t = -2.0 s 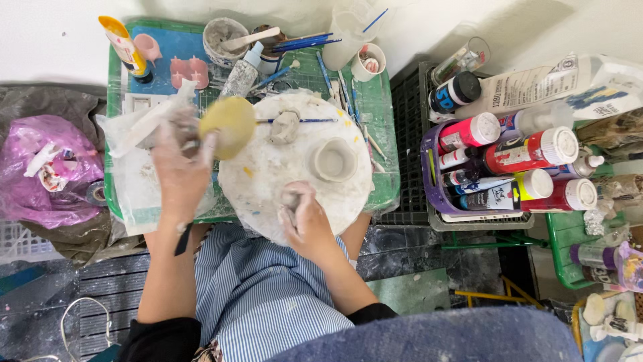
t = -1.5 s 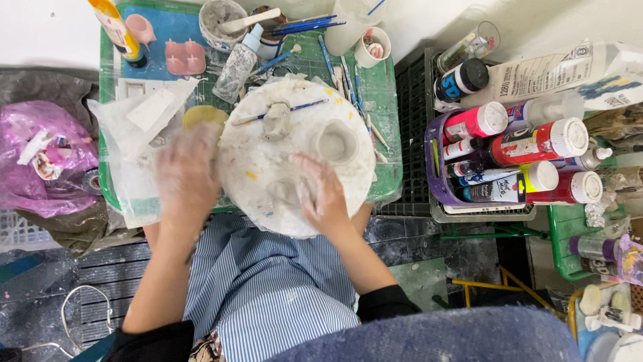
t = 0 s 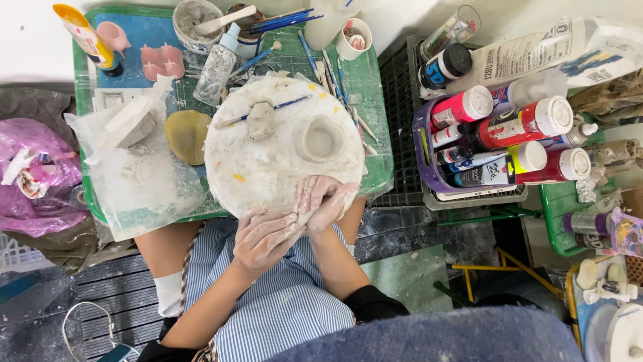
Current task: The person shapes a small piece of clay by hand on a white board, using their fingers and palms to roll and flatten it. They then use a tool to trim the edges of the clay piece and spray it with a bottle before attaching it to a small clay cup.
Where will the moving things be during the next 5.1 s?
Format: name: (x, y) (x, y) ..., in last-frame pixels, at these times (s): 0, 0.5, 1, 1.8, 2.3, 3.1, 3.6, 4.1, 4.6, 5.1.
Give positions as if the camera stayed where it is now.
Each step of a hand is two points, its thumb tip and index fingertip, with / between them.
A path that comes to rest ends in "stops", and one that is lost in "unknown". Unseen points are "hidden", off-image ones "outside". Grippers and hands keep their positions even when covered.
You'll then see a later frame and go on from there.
flattened strip of grey clay: (300, 218) (303, 228) (298, 226) (280, 220) (271, 216) (281, 208) (262, 219) (286, 227) (287, 209) (293, 223)
left hand: (301, 231)/(291, 228) (255, 194)/(265, 168) (238, 200)/(296, 134) (283, 197)/(286, 168) (183, 174)/(254, 111) (178, 168)/(250, 117) (259, 171)/(290, 136) (269, 190)/(303, 160) (220, 176)/(264, 131) (268, 183)/(256, 124)
right hand: (360, 183)/(318, 197) (344, 195)/(312, 224) (321, 187)/(315, 157) (309, 216)/(290, 191) (371, 184)/(327, 175) (282, 215)/(284, 192) (290, 178)/(279, 154) (288, 196)/(264, 201) (338, 166)/(292, 166) (310, 171)/(288, 168)

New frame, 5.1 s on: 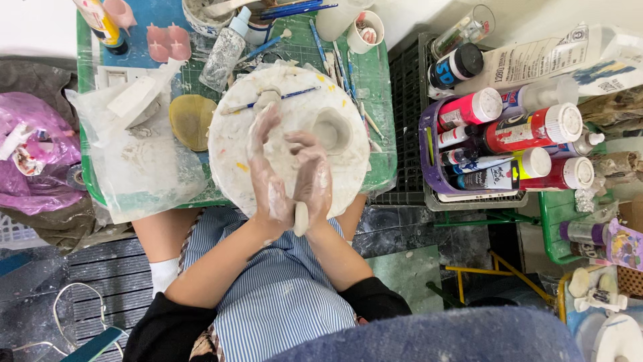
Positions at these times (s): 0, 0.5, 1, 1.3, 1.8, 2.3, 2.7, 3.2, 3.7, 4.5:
flattened strip of grey clay: (300, 218) (294, 206) (280, 197) (280, 198) (274, 186) (283, 171) (276, 180) (287, 183) (275, 180) (276, 156)
left hand: (277, 176)/(266, 114) (290, 148)/(283, 110) (260, 139)/(276, 117) (271, 141)/(283, 119) (260, 133)/(262, 105) (292, 173)/(300, 178) (275, 183)/(282, 168) (271, 186)/(267, 167) (241, 166)/(229, 139) (238, 167)/(215, 139)
right hand: (319, 166)/(295, 161) (322, 160)/(299, 148) (321, 163)/(305, 155) (319, 158)/(298, 157) (277, 206)/(286, 176) (286, 187)/(292, 167) (288, 199)/(287, 181) (296, 198)/(304, 170) (279, 168)/(269, 137) (264, 135)/(264, 106)

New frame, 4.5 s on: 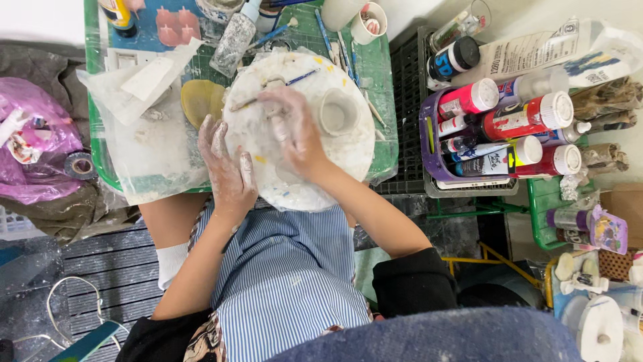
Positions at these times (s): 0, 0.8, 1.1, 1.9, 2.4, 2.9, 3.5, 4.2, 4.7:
flattened strip of grey clay: (284, 141) (283, 163) (288, 168) (296, 170) (304, 178) (324, 178) (329, 198) (321, 201) hidden
left hand: (244, 153)/(221, 123) (246, 150)/(227, 122) (244, 151)/(221, 119) (267, 167)/(265, 137) (295, 189)/(292, 167) (311, 203)/(310, 198) (325, 156)/(320, 108) (291, 164)/(313, 96) (338, 178)/(320, 101)
right hand: (273, 119)/(274, 90) (266, 162)/(258, 128) (291, 154)/(286, 128) (319, 175)/(319, 149) (312, 189)/(320, 170) (365, 159)/(339, 155) (351, 158)/(329, 152) (334, 156)/(343, 112) (345, 154)/(340, 124)

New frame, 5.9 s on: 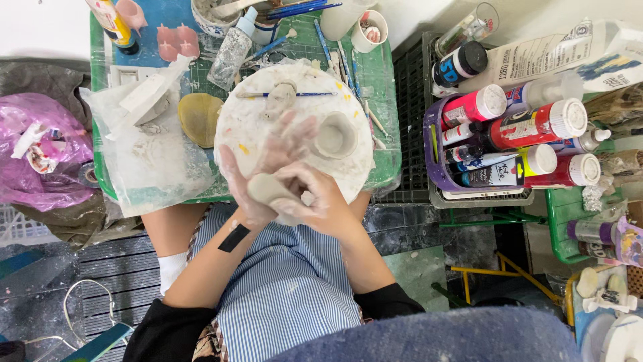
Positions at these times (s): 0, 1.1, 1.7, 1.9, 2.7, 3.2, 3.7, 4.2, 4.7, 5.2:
flattened strip of grey clay: (271, 190) (269, 193) (285, 187) (290, 172) (326, 183) (311, 178) (313, 179) (305, 190) (292, 191) (284, 196)
left hand: (212, 145)/(293, 110) (210, 148)/(290, 96) (275, 137)/(250, 94) (274, 145)/(255, 102) (286, 144)/(304, 101) (260, 147)/(291, 111) (305, 210)/(305, 168) (290, 208)/(300, 182) (264, 195)/(273, 181) (273, 206)/(277, 187)
right hand: (274, 204)/(276, 177) (330, 162)/(329, 141) (296, 179)/(280, 160) (318, 175)/(298, 159) (357, 154)/(335, 164) (328, 141)/(311, 152) (339, 150)/(323, 148) (356, 156)/(339, 162) (315, 185)/(315, 161) (300, 199)/(301, 186)

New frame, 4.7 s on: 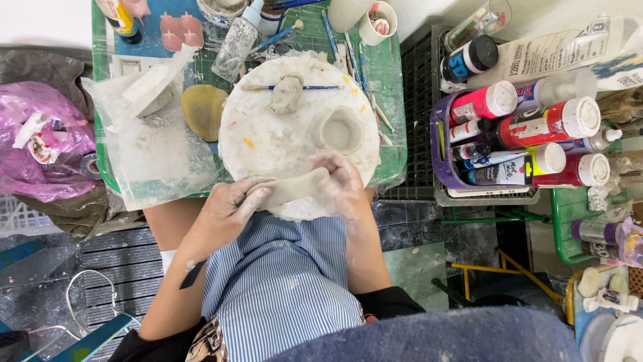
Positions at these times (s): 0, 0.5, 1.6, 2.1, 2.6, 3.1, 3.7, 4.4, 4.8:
flattened strip of grey clay: (293, 188) (285, 192) (290, 194) (295, 177) (308, 184) (292, 174) (296, 162) stops
left hand: (265, 192)/(275, 178) (274, 203)/(278, 184) (282, 207)/(283, 184) (271, 181)/(264, 152) (293, 203)/(297, 170) (276, 177)/(261, 145) (289, 157)/(286, 121) (245, 118)/(233, 89) (224, 114)/(230, 91)
right hand: (317, 182)/(317, 158) (301, 196)/(302, 183) (307, 200)/(304, 181) (319, 198)/(324, 183) (319, 221)/(319, 191) (389, 119)/(395, 112) (359, 94)/(357, 78) (353, 82)/(351, 76) (351, 75)/(350, 66)

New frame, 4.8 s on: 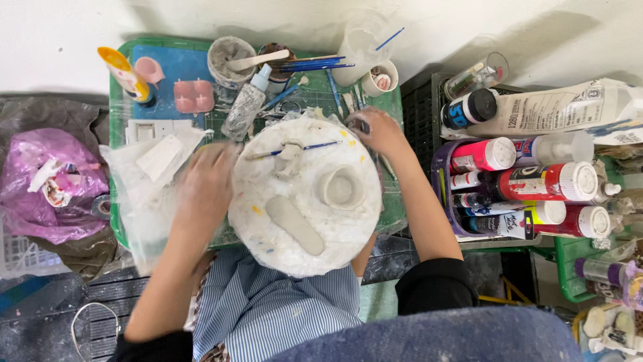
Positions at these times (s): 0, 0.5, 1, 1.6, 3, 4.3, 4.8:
flattened strip of grey clay: (295, 225) (295, 225) (295, 225) (295, 225) (295, 225) (295, 225) (278, 257)
round white board: (305, 197) (305, 197) (305, 197) (305, 197) (307, 191) (295, 188) (295, 188)
clear spray bottle with pale blue top: (245, 107) (237, 103) (263, 143) (260, 219) stops
thin wooden modelling tool: (251, 131) (275, 140) (294, 148) (321, 169) (355, 234) (313, 234) (317, 213)
left hand: (228, 174)/(235, 153) (250, 131)/(218, 94) (282, 158)/(251, 124) (289, 200)/(284, 172) (317, 212)/(324, 189) (277, 195)/(265, 148) (286, 229)/(282, 208)
right hand: (350, 128)/(350, 119) (317, 124)/(313, 114) (303, 143)/(303, 137) (335, 166)/(328, 155) (371, 245)/(373, 236) (341, 246)/(341, 236) (339, 229)/(342, 217)

